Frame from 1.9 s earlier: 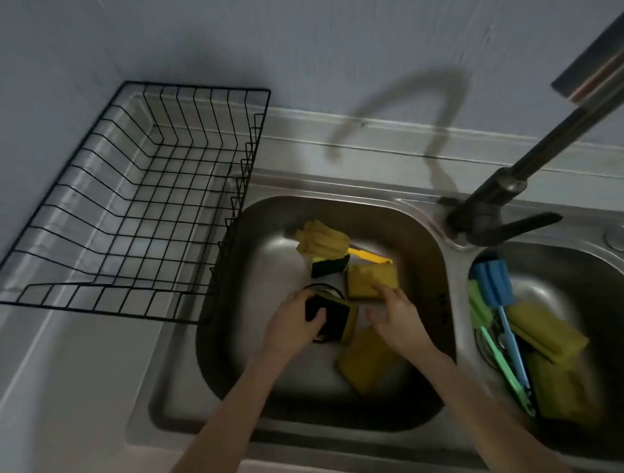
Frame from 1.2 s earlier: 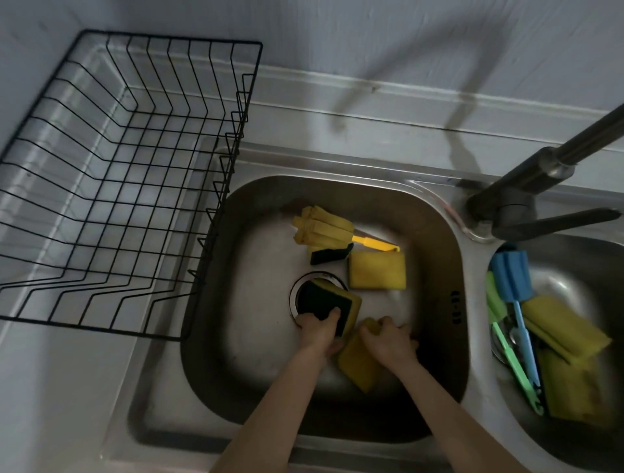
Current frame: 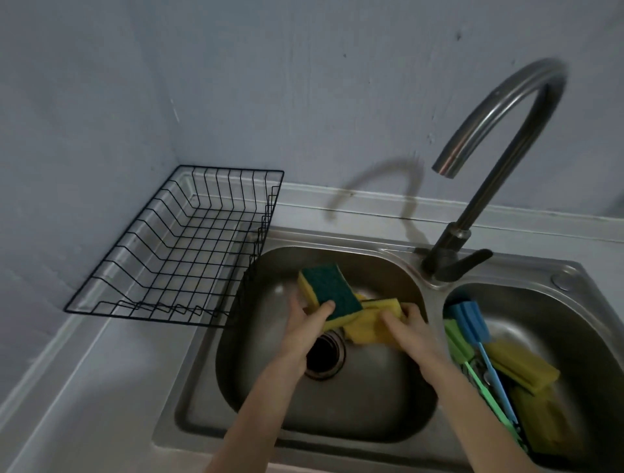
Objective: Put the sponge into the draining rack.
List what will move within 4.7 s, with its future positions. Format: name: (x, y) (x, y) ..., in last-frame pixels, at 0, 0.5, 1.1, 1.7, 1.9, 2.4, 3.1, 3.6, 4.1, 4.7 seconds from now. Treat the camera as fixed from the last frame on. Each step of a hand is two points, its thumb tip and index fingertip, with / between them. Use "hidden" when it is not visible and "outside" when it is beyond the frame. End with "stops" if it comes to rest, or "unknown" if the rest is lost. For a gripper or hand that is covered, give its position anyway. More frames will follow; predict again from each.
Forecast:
yellow sponge with green scouring pad: (330, 294) (274, 260) (192, 228) (191, 242) (190, 243) (187, 232) (192, 231) stops
yellow sponge with dark scouring pad: (374, 321) (335, 261) (242, 187) (204, 195) (198, 194) (200, 197) (203, 200) stops
left hand: (334, 302)/(304, 282) (268, 265)/(251, 243) (189, 232)/(171, 228) (179, 240)/(171, 244) (179, 241)/(174, 246) (186, 234)/(186, 237) (195, 235)/(197, 233) (206, 225)/(199, 221) (282, 216)/(281, 202) (315, 312)/(305, 295)
right hand: (380, 308)/(391, 302) (340, 261)/(357, 244) (252, 202)/(265, 181) (210, 208)/(217, 188) (207, 208)/(212, 190) (212, 203)/(220, 188) (214, 217)/(225, 208) (226, 195)/(227, 184) (315, 211)/(317, 192) (354, 294)/(355, 277)

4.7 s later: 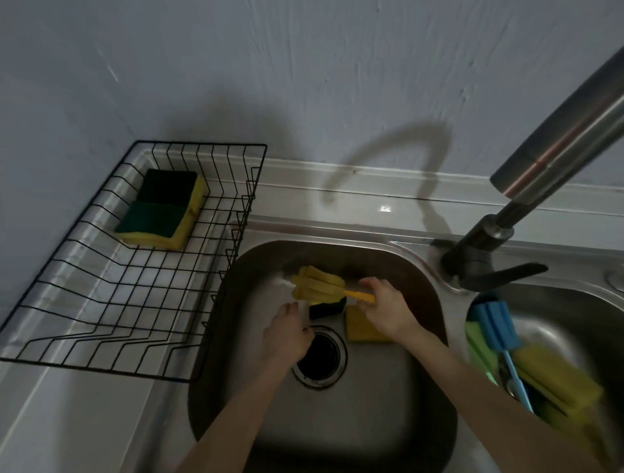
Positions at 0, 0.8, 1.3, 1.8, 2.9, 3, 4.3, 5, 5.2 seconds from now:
yellow sponge with dark scouring pad: (327, 308) (326, 304) (320, 284) (285, 245) (69, 297) (66, 297) (96, 298) (123, 300) (139, 301)
yellow sponge with green scouring pad: (366, 327) (356, 325) (358, 323) (351, 299) (142, 264) (141, 262) (136, 257) stops
yellow sponge brush: (338, 290) (337, 321) stops
left hand: (310, 324)/(298, 300) (322, 311)/(309, 291) (318, 292)/(299, 269) (270, 256)/(238, 220) (14, 291)/outside (12, 291)/outside (31, 286)/(17, 281) (51, 300)/(41, 300) (78, 307)/(71, 295)
right hand: (357, 302)/(358, 279) (350, 330)/(353, 301) (339, 319)/(364, 271) (340, 287)/(347, 244) (140, 265)/(159, 238) (139, 263)/(160, 237) (139, 280)/(146, 248) (122, 306)/(128, 314) (127, 303)/(139, 314)

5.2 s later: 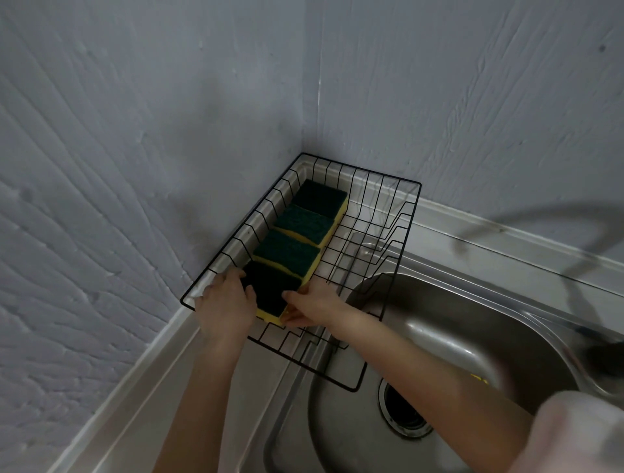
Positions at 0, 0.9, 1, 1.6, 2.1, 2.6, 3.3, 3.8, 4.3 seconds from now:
left hand: (247, 283)/(238, 270) (320, 309)/(301, 267) (351, 328)/(330, 274) outside/(525, 398) outside outside outside outside outside
right hand: (280, 292)/(284, 304) (352, 316)/(361, 264) (381, 336)/(395, 278) outside/(607, 438) outside outside outside outside outside

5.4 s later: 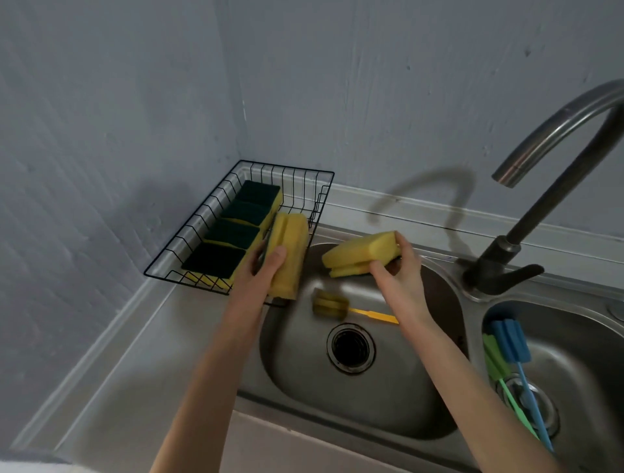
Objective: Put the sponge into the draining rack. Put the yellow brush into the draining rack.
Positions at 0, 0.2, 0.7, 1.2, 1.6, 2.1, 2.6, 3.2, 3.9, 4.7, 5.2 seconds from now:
yellow sponge with green scouring pad: (362, 254) (339, 256) (319, 233) (282, 199) (266, 177) (254, 180) stops
stained yellow sponge with green pad: (287, 256) (293, 245) (272, 234) (240, 204) (228, 210) (230, 212) (250, 205) (247, 207) (244, 200) stops
left hand: (282, 246)/(276, 234) (284, 234)/(292, 231) (249, 221)/(272, 219) (229, 189)/(235, 192) (226, 197)/(209, 189) (230, 200)/(213, 191) (247, 195)/(245, 183) (234, 209)/(249, 194) (256, 204)/(259, 186) (360, 274)/(362, 258) (341, 303)/(339, 284)
right hand: (368, 260)/(391, 228) (346, 246)/(366, 214) (315, 246)/(321, 207) (281, 195)/(288, 174) (261, 174)/(274, 158) (250, 180)/(262, 162) (263, 175)/(261, 185) (257, 202)/(268, 200) (284, 187)/(284, 181) (379, 272)/(374, 269) (363, 307)/(358, 313)

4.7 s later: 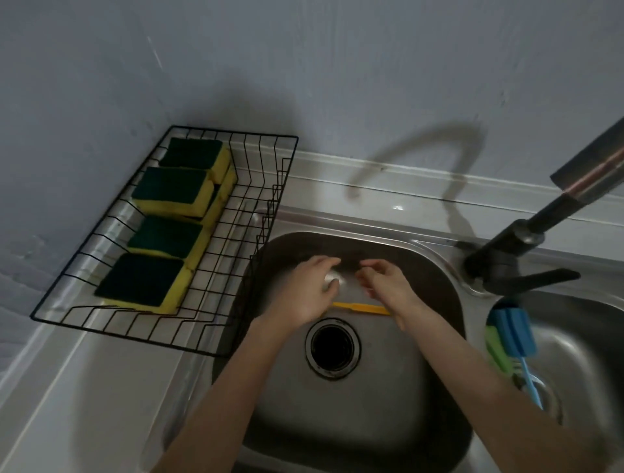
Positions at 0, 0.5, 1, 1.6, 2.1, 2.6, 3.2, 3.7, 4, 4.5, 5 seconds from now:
yellow sponge brush: (343, 305) (343, 305) (346, 304) (364, 270) (365, 217) (290, 176) (281, 157) (282, 170) stops
left hand: (336, 281)/(338, 256) (318, 303)/(315, 278) (316, 315)/(318, 287) (339, 300)/(329, 270) (335, 273)/(328, 243) (238, 221)/(236, 186) (246, 178)/(237, 151) (252, 192)/(249, 162) (254, 187)/(253, 162) (264, 229)/(264, 198) (359, 340)/(357, 297)
right hand: (361, 270)/(355, 265) (344, 304)/(340, 309) (343, 299)/(340, 301) (359, 257)/(357, 268) (356, 197)/(364, 225) (290, 136)/(290, 154) (335, 112)/(328, 120) (318, 146)/(312, 150) (302, 177)/(315, 171) (320, 244)/(328, 212) (421, 350)/(416, 307)

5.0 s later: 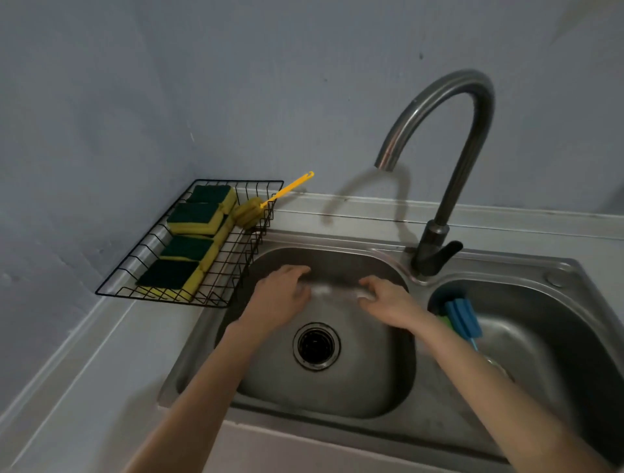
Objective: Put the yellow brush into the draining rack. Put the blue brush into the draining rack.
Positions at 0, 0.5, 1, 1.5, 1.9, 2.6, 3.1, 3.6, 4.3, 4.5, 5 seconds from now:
blue sponge brush: (469, 333) (469, 333) (469, 333) (469, 333) (472, 341) (454, 316) (349, 295) (289, 259) (255, 193) (262, 197) (275, 215)
left hand: (312, 287)/(312, 264) (429, 322)/(425, 312) (503, 376)/(490, 372) (503, 394)/(485, 388) (507, 380)/(482, 369) (454, 329)/(445, 317) (344, 289)/(349, 282) (276, 278)/(273, 254) (235, 211)/(236, 197) (244, 212)/(244, 200) (251, 222)/(254, 213)
right hand: (359, 299)/(359, 278) (459, 313)/(449, 299) (493, 355)/(487, 358) (480, 363)/(473, 363) (484, 353)/(477, 349) (456, 322)/(443, 316) (348, 296)/(344, 292) (275, 244)/(274, 246) (269, 149)/(261, 149) (278, 161)/(272, 162) (293, 192)/(289, 193)

